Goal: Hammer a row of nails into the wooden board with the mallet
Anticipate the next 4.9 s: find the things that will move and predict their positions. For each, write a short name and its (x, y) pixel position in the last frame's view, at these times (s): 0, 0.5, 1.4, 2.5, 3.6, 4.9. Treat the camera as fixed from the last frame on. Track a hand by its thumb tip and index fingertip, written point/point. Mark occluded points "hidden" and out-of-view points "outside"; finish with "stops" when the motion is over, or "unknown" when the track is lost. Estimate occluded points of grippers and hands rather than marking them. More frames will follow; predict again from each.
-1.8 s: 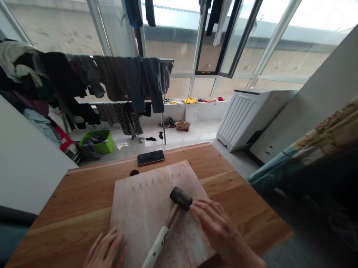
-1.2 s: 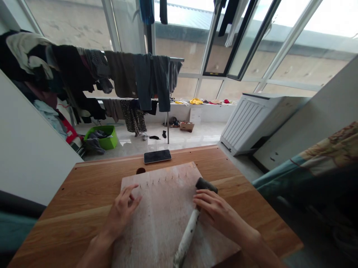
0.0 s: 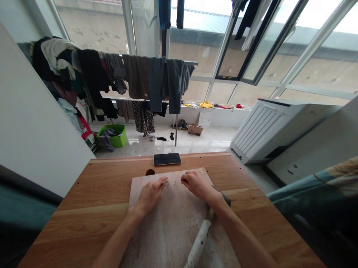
rubber mallet with white handle: (208, 219) (208, 219) (208, 219) (208, 219) (157, 210) (126, 216)
pale wooden board: (176, 220) (176, 220) (175, 228) (160, 225) (176, 222) (176, 222)
left hand: (165, 182)/(169, 179) (171, 186)/(175, 177) (129, 265)/(133, 241) (109, 261)/(110, 239) (148, 245)/(150, 231) (117, 239)/(120, 228)
right hand: (183, 180)/(182, 185) (175, 186)/(171, 186) (230, 226)/(226, 217) (214, 230)/(210, 224) (200, 222)/(196, 214) (155, 186)/(148, 187)

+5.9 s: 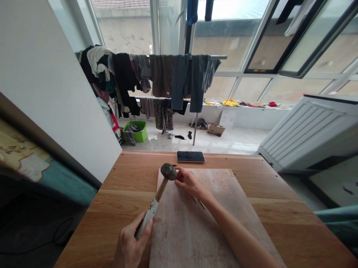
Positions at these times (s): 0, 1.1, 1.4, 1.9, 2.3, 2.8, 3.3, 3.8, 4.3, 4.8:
rubber mallet with white handle: (156, 199) (162, 199) (155, 202) (156, 206) (155, 205) (169, 199) (161, 200) (150, 201) stops
small metal nail: hidden hidden (190, 186) (182, 178) stops
small metal nail: hidden hidden hidden hidden hidden hidden hidden (198, 185) (187, 179) (186, 179)
left hand: (150, 221)/(151, 213) (156, 220)/(156, 212) (153, 224)/(153, 217) (148, 229)/(152, 221) (149, 225)/(153, 221) (165, 215)/(166, 213) (156, 219)/(156, 212) (145, 220)/(146, 216) stops
right hand: (177, 181)/(171, 172) (188, 178)/(182, 170) (195, 189)/(189, 184) (184, 179)/(181, 179) (183, 181)/(181, 180) (184, 182)/(179, 172) (186, 180)/(182, 168) (203, 189)/(197, 185) (192, 181)/(186, 179) (187, 181)/(183, 176)

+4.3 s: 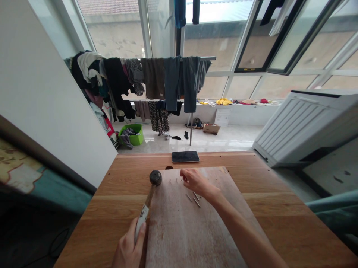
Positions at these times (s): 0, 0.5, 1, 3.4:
rubber mallet with white handle: (147, 204) (148, 204) (162, 200) (159, 203)
left hand: (142, 224)/(145, 220) (142, 224)/(145, 219) (156, 221)/(158, 215) (153, 224)/(153, 217)
right hand: (187, 181)/(181, 179) (182, 181)/(178, 177) (183, 180)/(179, 174) (189, 180)/(186, 171)

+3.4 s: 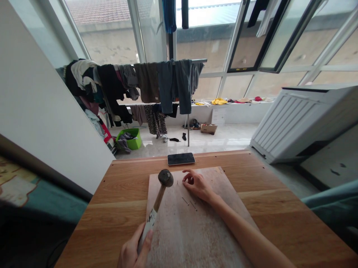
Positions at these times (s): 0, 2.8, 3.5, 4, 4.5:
rubber mallet with white handle: (155, 208) (173, 203) (178, 201) (177, 202) (171, 201)
left hand: (148, 231)/(149, 223) (169, 225)/(166, 218) (174, 219)/(170, 213) (172, 220)/(170, 214) (170, 220)/(166, 216)
right hand: (185, 182)/(182, 174) (192, 182)/(187, 173) (193, 184)/(187, 170) (193, 183)/(189, 172) (196, 198)/(191, 201)

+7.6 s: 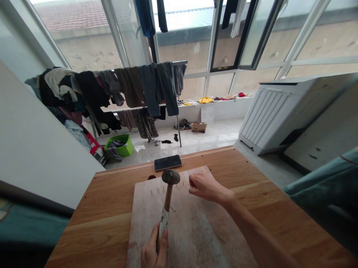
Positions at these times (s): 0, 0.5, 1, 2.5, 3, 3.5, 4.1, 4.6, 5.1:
rubber mallet with white handle: (166, 208) (166, 209) (167, 208) hidden (157, 208) (159, 207) (159, 208) (163, 207) (183, 200)
small metal nail: (172, 209) (172, 209) (172, 209) (172, 209) (172, 207) (200, 174) (196, 177) stops
right hand: (192, 189)/(193, 190) (194, 182)/(192, 184) (192, 183)/(187, 181) (185, 194)/(184, 192) (178, 208)/(173, 209) (205, 179)/(199, 177) (200, 180)/(195, 179) stops

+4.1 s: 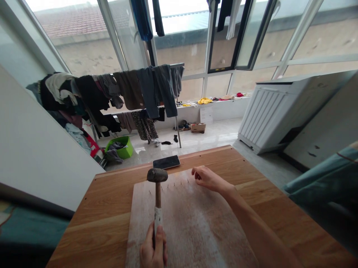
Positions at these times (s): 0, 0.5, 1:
rubber mallet with white handle: (158, 207) (161, 206) (180, 199)
left hand: (162, 227)/(164, 235) (164, 228)/(166, 225) (182, 218)/(182, 221)

